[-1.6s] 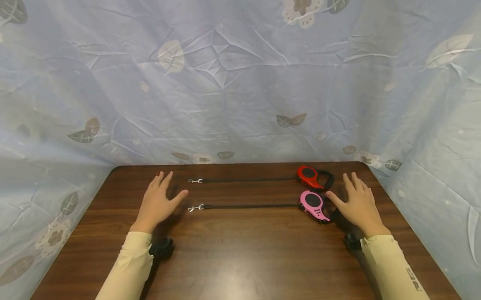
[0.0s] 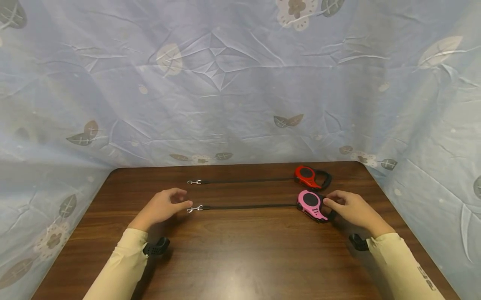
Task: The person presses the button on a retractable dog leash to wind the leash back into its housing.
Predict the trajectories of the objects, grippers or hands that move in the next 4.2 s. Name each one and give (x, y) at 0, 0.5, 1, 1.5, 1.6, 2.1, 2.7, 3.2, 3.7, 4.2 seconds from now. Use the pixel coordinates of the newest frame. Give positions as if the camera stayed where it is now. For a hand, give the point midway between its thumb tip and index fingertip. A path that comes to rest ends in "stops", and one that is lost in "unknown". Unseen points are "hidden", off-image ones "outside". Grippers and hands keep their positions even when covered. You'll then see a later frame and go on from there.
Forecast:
left hand: (189, 197) (190, 205) (190, 208) (191, 210) (190, 210) (190, 211) (189, 213) (191, 208) stops
right hand: (323, 199) (319, 204) (319, 208) (318, 212) (318, 213) (318, 217) (318, 218) stops

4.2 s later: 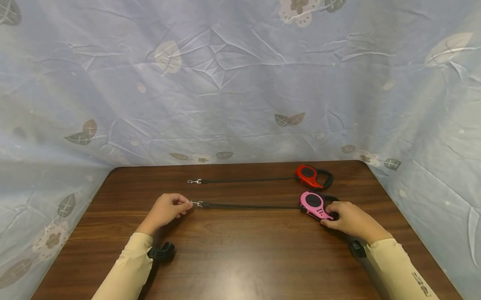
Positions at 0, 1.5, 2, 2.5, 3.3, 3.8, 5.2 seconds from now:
pink retractable dog leash: (316, 205) (318, 193) (319, 185) (319, 179) (320, 173) (322, 169) (329, 166)
left hand: (191, 205) (193, 201) (191, 197) (191, 192) (188, 185) (188, 181) (187, 172)
right hand: (322, 220) (325, 206) (326, 201) (325, 195) (325, 190) (326, 187) (328, 184)

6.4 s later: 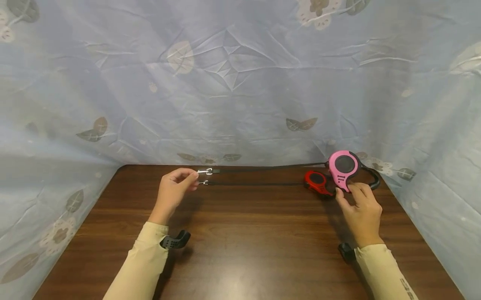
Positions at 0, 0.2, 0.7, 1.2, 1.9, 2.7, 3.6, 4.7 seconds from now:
pink retractable dog leash: (346, 170) (346, 168) (347, 168) (348, 167) (343, 169) (337, 171) (328, 172) (317, 173)
right hand: (340, 187) (340, 186) (343, 186) (343, 187) (341, 187) (338, 187) (330, 188) (319, 189)

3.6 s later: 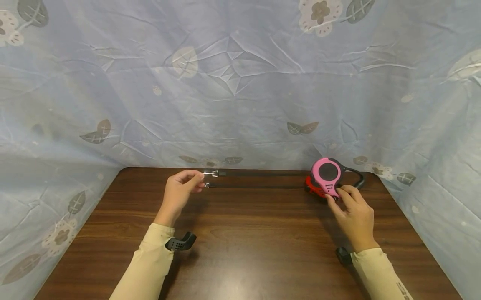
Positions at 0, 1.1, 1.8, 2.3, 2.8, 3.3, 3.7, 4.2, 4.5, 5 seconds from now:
pink retractable dog leash: (329, 176) (318, 177) (313, 177) (310, 178) (307, 178) (304, 178) (300, 180) (296, 181) (294, 182) (291, 182)
left hand: (203, 174) (206, 176) (210, 177) (214, 177) (217, 178) (219, 179) (222, 179) (226, 180) (228, 181) (231, 182)
right hand: (330, 192) (320, 193) (315, 193) (312, 193) (309, 194) (306, 195) (302, 196) (298, 197) (297, 198) (293, 199)

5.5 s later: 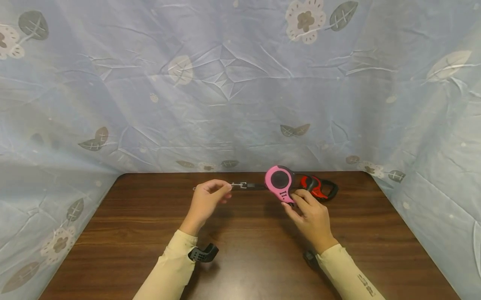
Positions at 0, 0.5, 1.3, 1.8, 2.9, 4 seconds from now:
pink retractable dog leash: (282, 183) (279, 184) (278, 186) (275, 194) (272, 215) (274, 220)
left hand: (231, 186) (234, 187) (237, 192) (238, 201) (239, 220) (237, 221)
right hand: (285, 199) (283, 200) (282, 203) (280, 212) (279, 229) (277, 236)

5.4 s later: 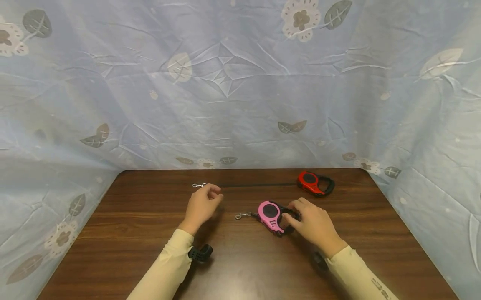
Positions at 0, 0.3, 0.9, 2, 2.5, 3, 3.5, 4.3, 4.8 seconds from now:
left hand: (221, 193) (211, 186) (203, 183) (199, 183) (201, 184) (200, 186) (199, 189) (201, 186) (200, 185)
right hand: (285, 212) (292, 203) (307, 194) (317, 190) (314, 194) (314, 194) (314, 194) (318, 203) (318, 203)

